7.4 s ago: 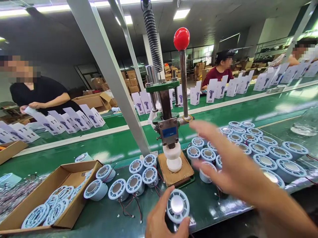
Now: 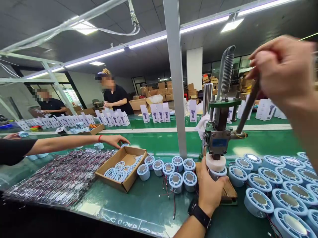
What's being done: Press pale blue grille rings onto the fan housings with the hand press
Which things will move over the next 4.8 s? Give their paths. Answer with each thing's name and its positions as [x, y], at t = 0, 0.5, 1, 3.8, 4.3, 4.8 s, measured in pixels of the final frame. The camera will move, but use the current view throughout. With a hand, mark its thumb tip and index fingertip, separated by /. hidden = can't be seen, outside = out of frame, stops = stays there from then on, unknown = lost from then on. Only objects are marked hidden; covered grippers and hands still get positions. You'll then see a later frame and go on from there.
press lever with red ball knob: [268, 65] [246, 68] [248, 66] stops
pale blue fan housing: [217, 173] [151, 192] [161, 180] stops
pale blue fan housing: [143, 172] [143, 172] [143, 172] [210, 222] [207, 195] [204, 170]
pale blue grille ring: [217, 170] [151, 189] [160, 178] stops
pale blue grille ring: hidden hidden hidden [209, 218] [208, 193] [206, 167]
left hand: [231, 183]/[212, 158] [155, 197]/[149, 184] [132, 165]/[132, 164] unknown
right hand: [255, 56]/[244, 67] [239, 63]/[233, 68] [168, 160]/[157, 153] outside/[213, 209] unknown

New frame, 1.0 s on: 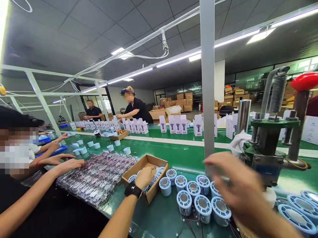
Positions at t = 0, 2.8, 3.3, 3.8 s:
pale blue fan housing: [165, 186] outside [251, 233] [245, 197]
pale blue grille ring: hidden outside [254, 229] [250, 194]
right hand: [201, 175]/[188, 165] outside unknown

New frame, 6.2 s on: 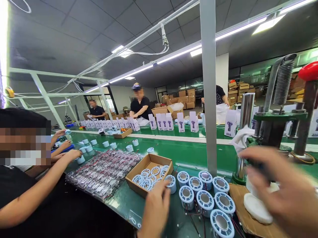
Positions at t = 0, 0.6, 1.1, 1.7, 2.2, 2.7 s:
pale blue fan housing: [170, 183] [170, 188] [169, 190] outside outside outside
pale blue grille ring: hidden hidden [152, 190] [171, 216] [168, 214] outside
left hand: [170, 189]/[172, 182] [159, 173]/[158, 169] [151, 189]/[157, 186] [170, 229]/[175, 204] [168, 221]/[171, 202] outside/[258, 224]
right hand: [227, 177]/[218, 168] [173, 190]/[166, 181] [171, 196]/[162, 185] outside/[244, 216] outside outside

